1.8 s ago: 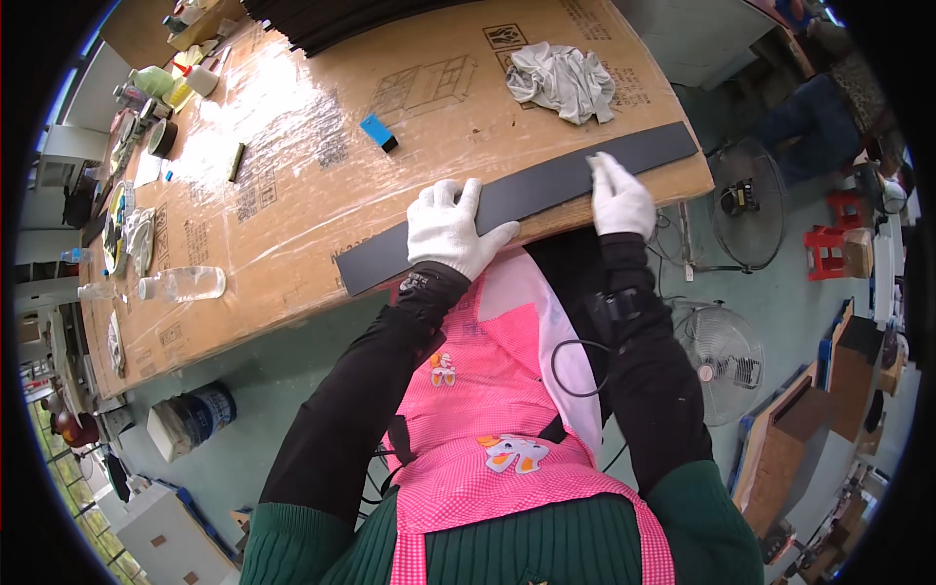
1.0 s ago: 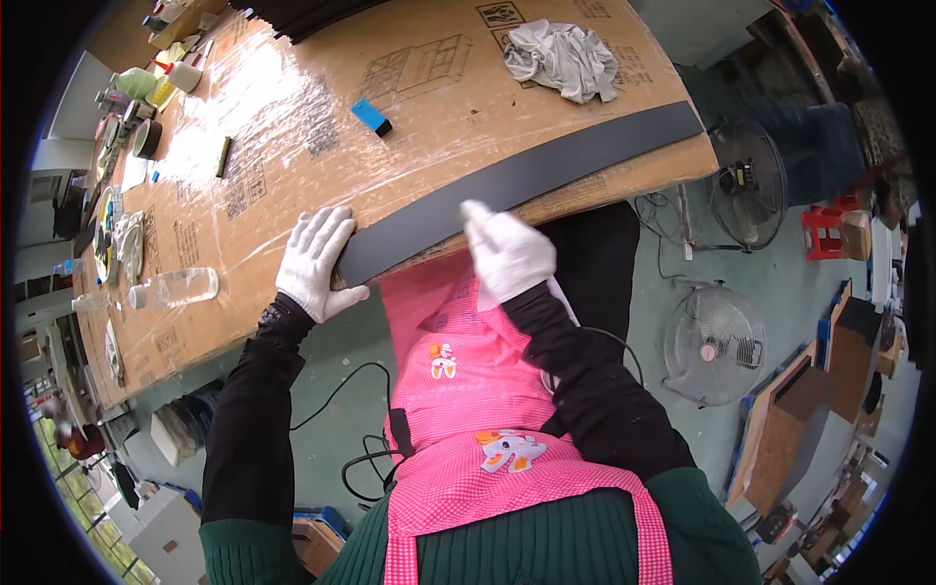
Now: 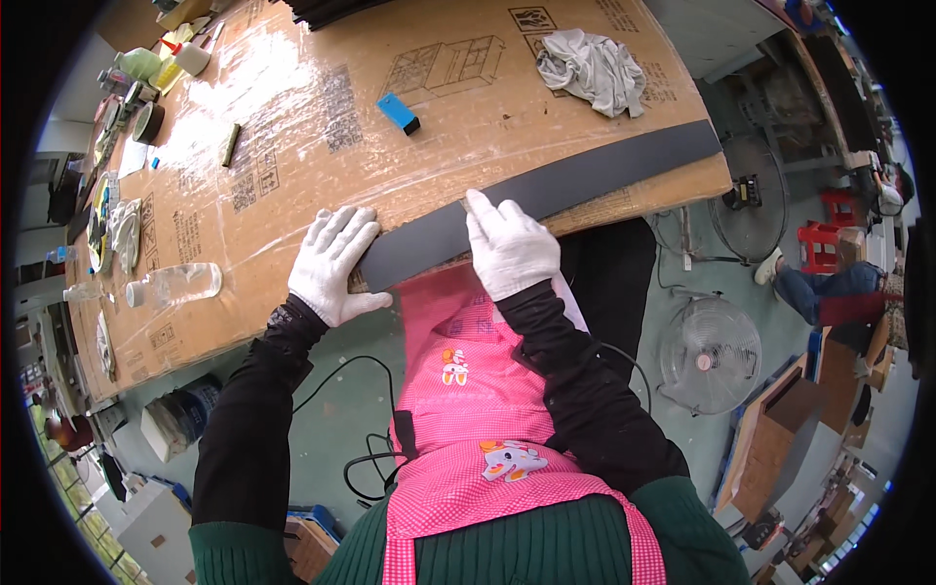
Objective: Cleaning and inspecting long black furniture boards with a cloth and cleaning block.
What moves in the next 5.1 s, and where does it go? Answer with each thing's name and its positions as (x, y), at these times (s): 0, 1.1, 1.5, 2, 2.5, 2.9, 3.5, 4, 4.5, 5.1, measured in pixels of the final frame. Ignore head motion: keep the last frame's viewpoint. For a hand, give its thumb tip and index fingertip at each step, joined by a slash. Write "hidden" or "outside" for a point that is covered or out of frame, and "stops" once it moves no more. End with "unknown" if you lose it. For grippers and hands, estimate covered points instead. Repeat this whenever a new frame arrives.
long black board: (534, 192) (532, 194) (530, 198) (529, 196) (529, 195) (524, 198) (553, 183) (532, 194) (534, 188) (528, 186)
small metal scraper blade: (467, 203) hidden hidden hidden (451, 231) (534, 201) (696, 157) (710, 168) (667, 144) (593, 112)
left hand: (382, 301)/(373, 224) (389, 292)/(357, 206) (389, 289)/(360, 210) (390, 289)/(364, 210) (387, 288)/(365, 209) (388, 294)/(364, 210) (375, 293)/(372, 222) (334, 319)/(320, 265) (335, 320)/(311, 267) (332, 322)/(311, 265)
right hand: (488, 207)/(491, 188) (420, 234)/(424, 219) (384, 267)/(383, 249) (421, 247)/(418, 228) (487, 222)/(490, 200) (544, 196)/(548, 180) (677, 149)/(682, 148) (660, 166)/(659, 163) (692, 160)/(692, 156) (709, 140)/(710, 143)

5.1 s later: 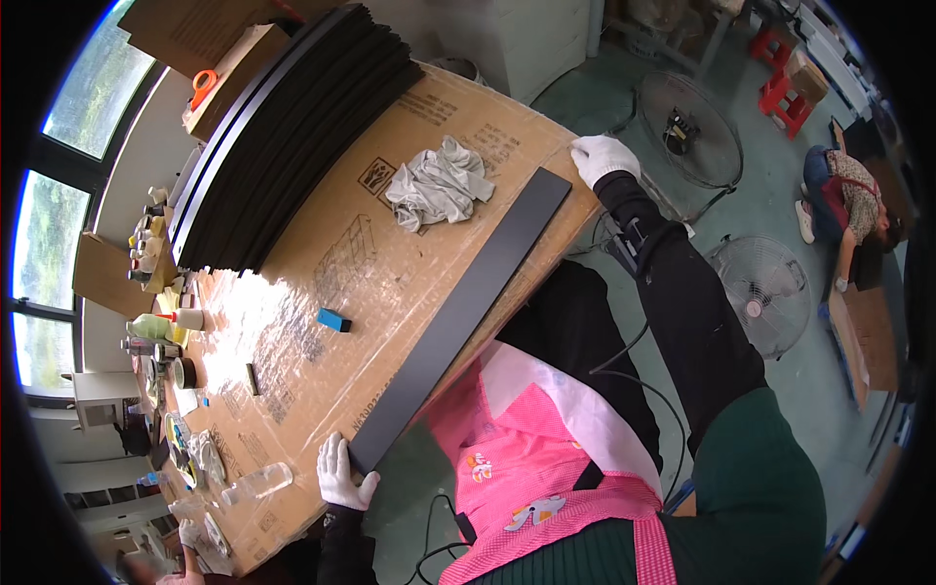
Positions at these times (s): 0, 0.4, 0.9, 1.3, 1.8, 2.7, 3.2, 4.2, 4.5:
long black board: (468, 301) (445, 336) (462, 329) (468, 351) (364, 307) (376, 232) (540, 316) (600, 305) (629, 261)
white cloth: (439, 184) (439, 184) (465, 236) (497, 234) (550, 185) (663, 178) (566, 226) (661, 192) (708, 160)
small metal scraper blade: (386, 288) (337, 314) stops
left hand: (377, 475)/(343, 443) (419, 436)/(361, 400) (431, 425)/(395, 396) (435, 460)/(400, 436) (385, 487)/(337, 461) (426, 451)/(369, 423) (472, 431)/(449, 385) (495, 514)/(521, 457) (527, 483)/(552, 431)
right hand: (569, 149)/(578, 147) (380, 218)/(382, 184) (478, 257)/(480, 220) (498, 250)/(502, 214) (531, 199)/(545, 173) (664, 155)/(654, 156) (601, 216)/(605, 229) (714, 175)/(698, 164) (755, 178)/(721, 178)

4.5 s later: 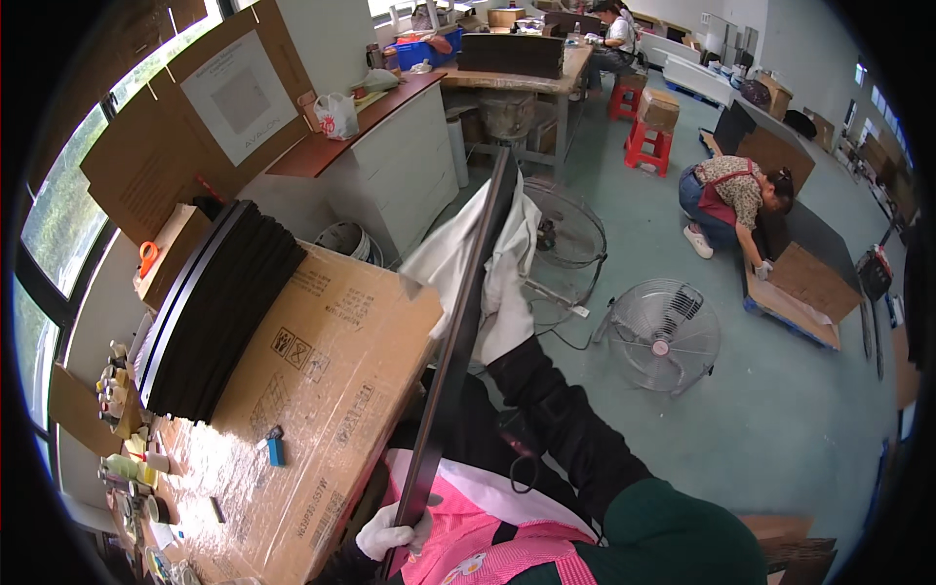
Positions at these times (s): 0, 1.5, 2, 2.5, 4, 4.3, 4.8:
long black board: (455, 358) (430, 330) (352, 288) hidden (520, 306) (516, 420) (492, 431)
white cloth: (475, 263) (495, 312) (495, 312) (495, 312) (537, 363) (574, 314) (517, 303)
left hand: (411, 535)/(442, 502) (423, 455)/(426, 435) (355, 312)/(363, 305) (338, 315)/(341, 307) (506, 360)/(512, 353) (479, 495)/(493, 487) (467, 539)/(473, 523)
right hand: (518, 257)/(492, 271) (536, 381)/(545, 370) (543, 321)/(549, 324) (509, 306)/(518, 298) (512, 343)/(516, 354) (606, 292)/(584, 295) (579, 279)/(560, 270)

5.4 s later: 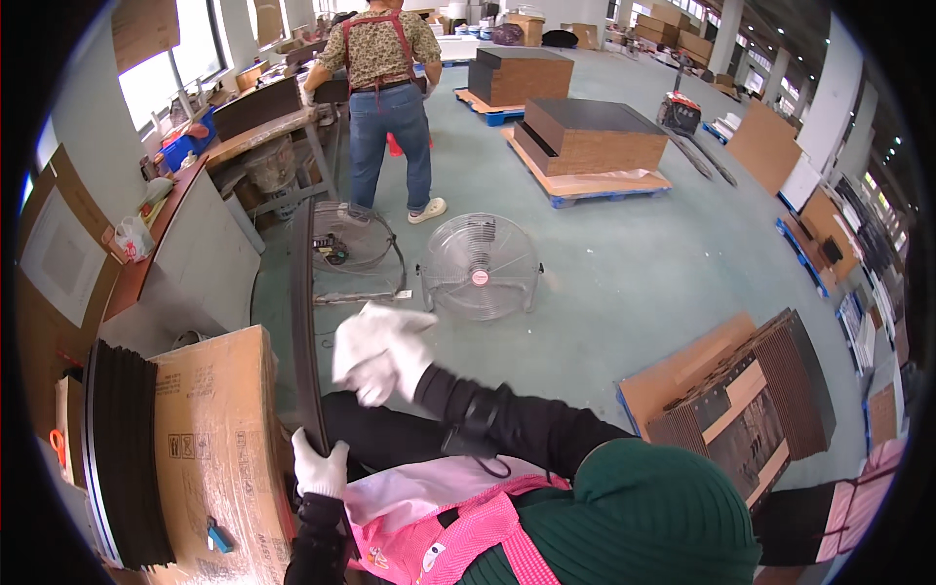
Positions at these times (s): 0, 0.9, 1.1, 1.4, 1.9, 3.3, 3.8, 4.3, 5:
long black board: (307, 388) (351, 368) (347, 363) (365, 380) (371, 435) (310, 409) (357, 455) (326, 448) (356, 454)
white cloth: (369, 348) (374, 394) (358, 382) (343, 412) (420, 274) (370, 402) (366, 318) (358, 390) (347, 372)
left hand: (338, 448)/(307, 433) (372, 445)/(341, 439) (374, 442)/(344, 437) (361, 479)/(332, 459) (375, 520)/(337, 492) (337, 481)/(354, 479) (375, 553)/(393, 539) (351, 539)/(371, 520) (403, 556)/(407, 528)
right hand: (372, 325)/(360, 337) (337, 409)/(336, 376) (338, 400)/(352, 375) (345, 405)/(348, 422) (426, 262)/(421, 263) (367, 372)/(352, 387) (360, 285)/(349, 308) (340, 357)/(333, 367) (326, 341)/(343, 381)

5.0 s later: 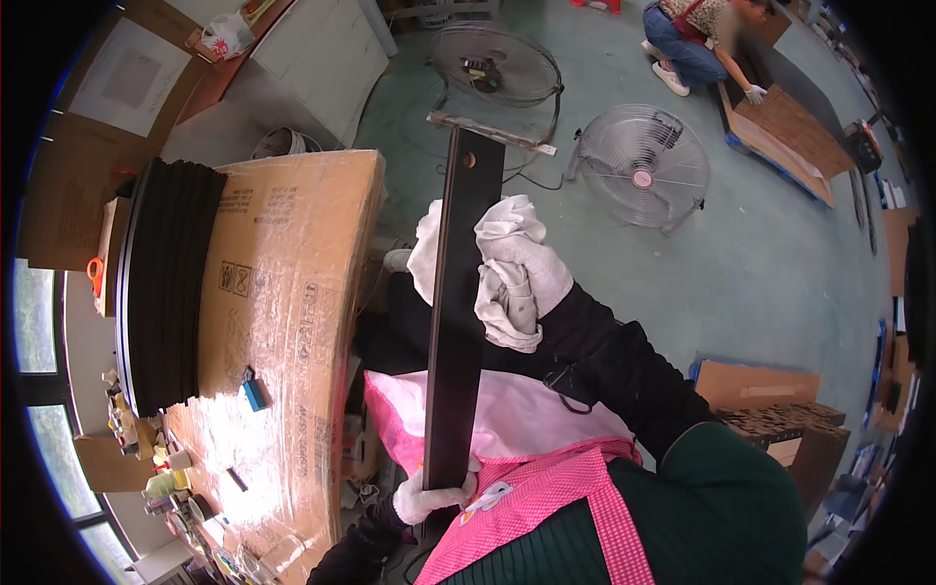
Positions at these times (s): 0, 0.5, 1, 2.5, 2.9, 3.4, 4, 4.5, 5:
white cloth: (497, 275) (507, 273) (505, 251) (506, 250) (511, 246) (502, 247) stops
right hand: (488, 230)/(492, 296) (493, 248)/(492, 240) (495, 220)/(498, 218) (495, 199)/(485, 248) (503, 192)/(499, 233) (490, 212)/(496, 210) stops

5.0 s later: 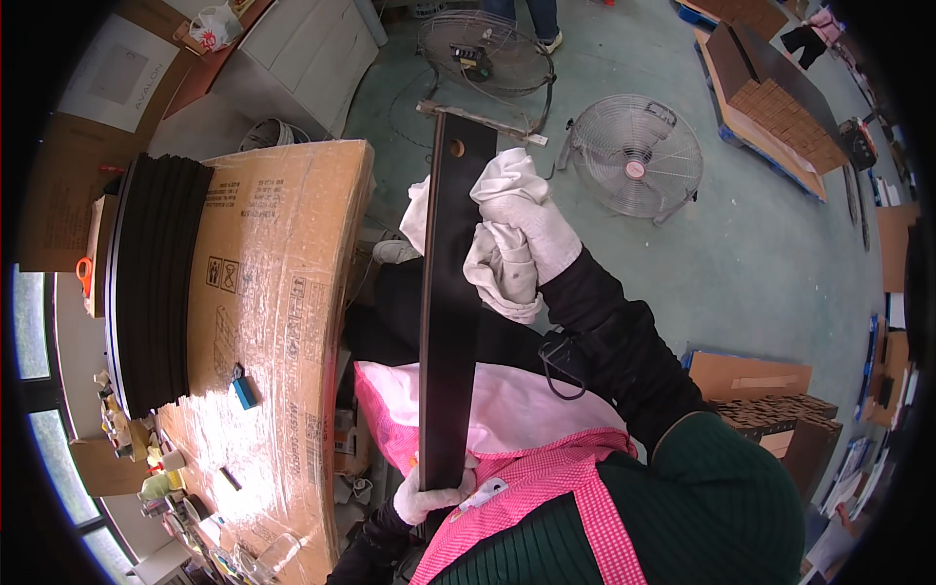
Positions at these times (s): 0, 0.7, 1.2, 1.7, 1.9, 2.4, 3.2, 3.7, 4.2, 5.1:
long black board: (449, 351) (443, 352) (453, 349) (474, 339) (422, 352) (146, 242) (289, 324) (326, 349) (152, 433) (464, 302)
white cloth: (497, 238) (516, 233) (486, 223) (523, 192) (451, 281) (282, 275) (525, 175) (458, 250) (434, 291) (548, 186)
left hand: (456, 501)/(471, 464) (453, 502)/(469, 465) (459, 499)/(472, 463) (462, 503)/(473, 463) (444, 481)/(457, 441) (166, 380)/(154, 268) (194, 410)/(209, 391) (193, 435)/(206, 415) (182, 395)/(157, 315) (406, 417)/(374, 377)
right hand: (489, 204)/(486, 200) (523, 167)/(517, 175) (487, 175)/(489, 238) (534, 140)/(528, 225) (450, 247)/(442, 266) (219, 296)/(218, 277) (486, 188)/(480, 152) (455, 259)/(424, 225) (423, 300)/(416, 260) (576, 154)/(561, 159)

